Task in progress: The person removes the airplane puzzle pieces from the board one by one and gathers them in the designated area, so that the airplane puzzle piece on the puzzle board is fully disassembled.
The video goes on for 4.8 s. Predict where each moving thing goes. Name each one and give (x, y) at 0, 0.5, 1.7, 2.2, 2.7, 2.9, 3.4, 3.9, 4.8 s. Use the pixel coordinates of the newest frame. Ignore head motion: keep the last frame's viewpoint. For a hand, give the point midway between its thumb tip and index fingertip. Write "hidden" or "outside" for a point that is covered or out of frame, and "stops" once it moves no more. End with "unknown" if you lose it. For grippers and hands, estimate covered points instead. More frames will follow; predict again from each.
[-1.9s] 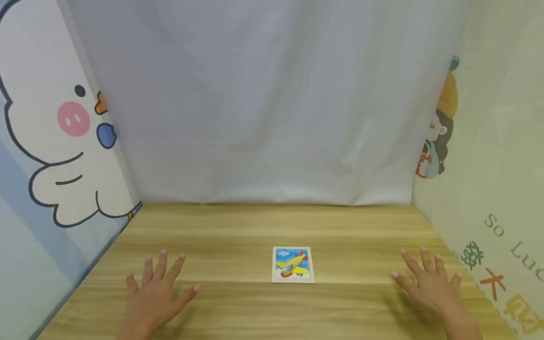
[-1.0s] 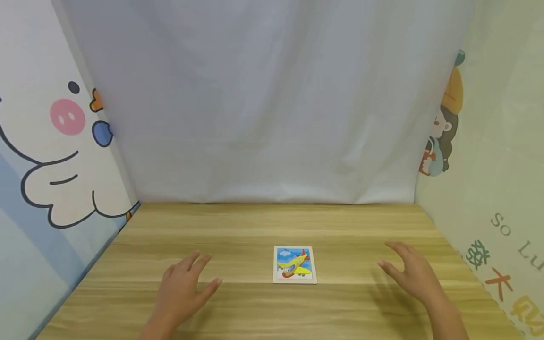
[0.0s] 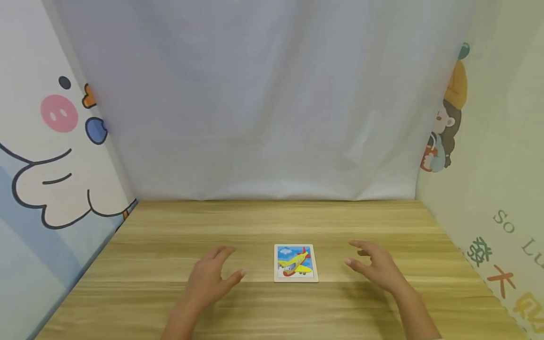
blue cloud corner puzzle piece: (284, 250) (284, 250) (284, 250) (284, 250) (284, 250) (284, 250) (283, 254) (282, 251) (297, 246)
left hand: (239, 254) (251, 255) (283, 266) (289, 277) (291, 280) stops
right hand: (340, 246) (321, 243) (290, 240) (282, 240) (280, 247) (280, 248) (281, 248) (280, 242) (296, 237)

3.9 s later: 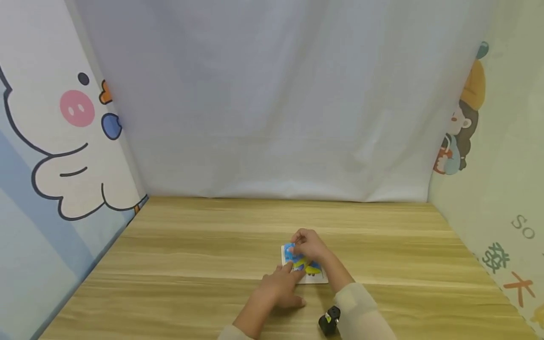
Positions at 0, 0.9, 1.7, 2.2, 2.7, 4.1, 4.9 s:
blue cloud corner puzzle piece: (291, 249) (306, 245) (334, 241) (337, 243) (332, 245) hidden (333, 244)
left hand: (300, 280) (303, 280) (301, 277) (312, 277) (310, 281) stops
right hand: (288, 241) (305, 236) (329, 231) (330, 235) (328, 236) (305, 240) (298, 248)

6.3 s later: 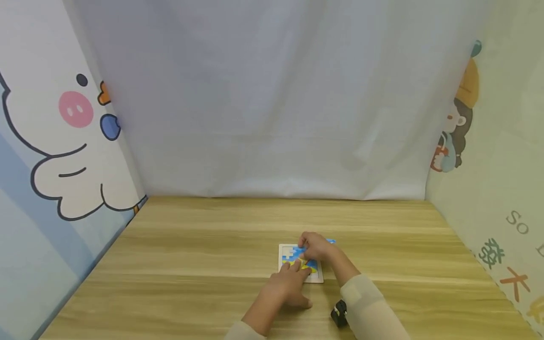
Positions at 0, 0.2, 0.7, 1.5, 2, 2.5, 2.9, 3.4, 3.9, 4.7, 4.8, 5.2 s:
blue sky edge puzzle piece: (298, 250) (298, 250) (296, 250) (297, 249) (297, 249) (296, 246) (299, 248) (320, 246) (336, 243) (350, 243) stops
right hand: (295, 247) (295, 247) (294, 247) (295, 246) (295, 243) (293, 240) (296, 240) (317, 239) (332, 235) (345, 235) stops

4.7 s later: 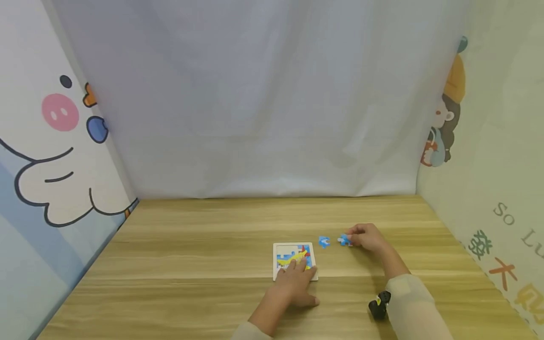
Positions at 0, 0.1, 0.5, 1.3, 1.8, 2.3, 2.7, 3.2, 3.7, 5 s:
right hand: (339, 232) (338, 233) (340, 233) (341, 229) (323, 234) (305, 241) (302, 245) (301, 247) (301, 246) (302, 242)

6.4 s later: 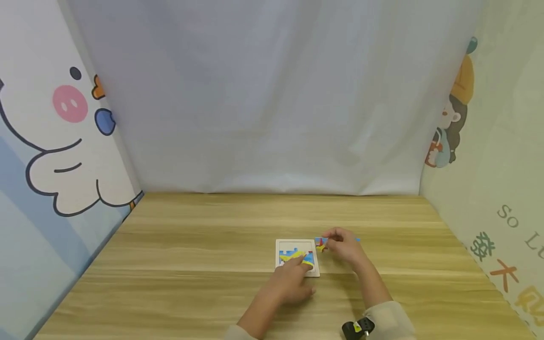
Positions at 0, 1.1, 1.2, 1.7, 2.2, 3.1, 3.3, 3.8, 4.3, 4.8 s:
red airplane tail puzzle piece: (321, 244) (362, 243) (364, 242) (371, 240) stops
left hand: (308, 271) (291, 281) stops
right hand: (319, 236) (355, 235) (357, 235) (364, 232) (364, 233) (364, 232) (360, 233) (340, 236) (317, 237) (301, 240)

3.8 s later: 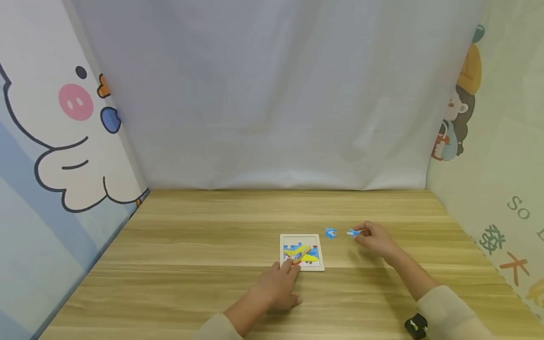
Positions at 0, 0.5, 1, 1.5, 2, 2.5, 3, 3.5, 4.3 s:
blue and yellow wing puzzle piece: (289, 251) (289, 251) (289, 251) (289, 251) (289, 251) (289, 251) (290, 249) (291, 246) (306, 245)
right hand: (345, 231) (322, 232) (305, 236) (292, 238) (289, 247) (289, 247) (291, 243) (292, 240) (309, 238)

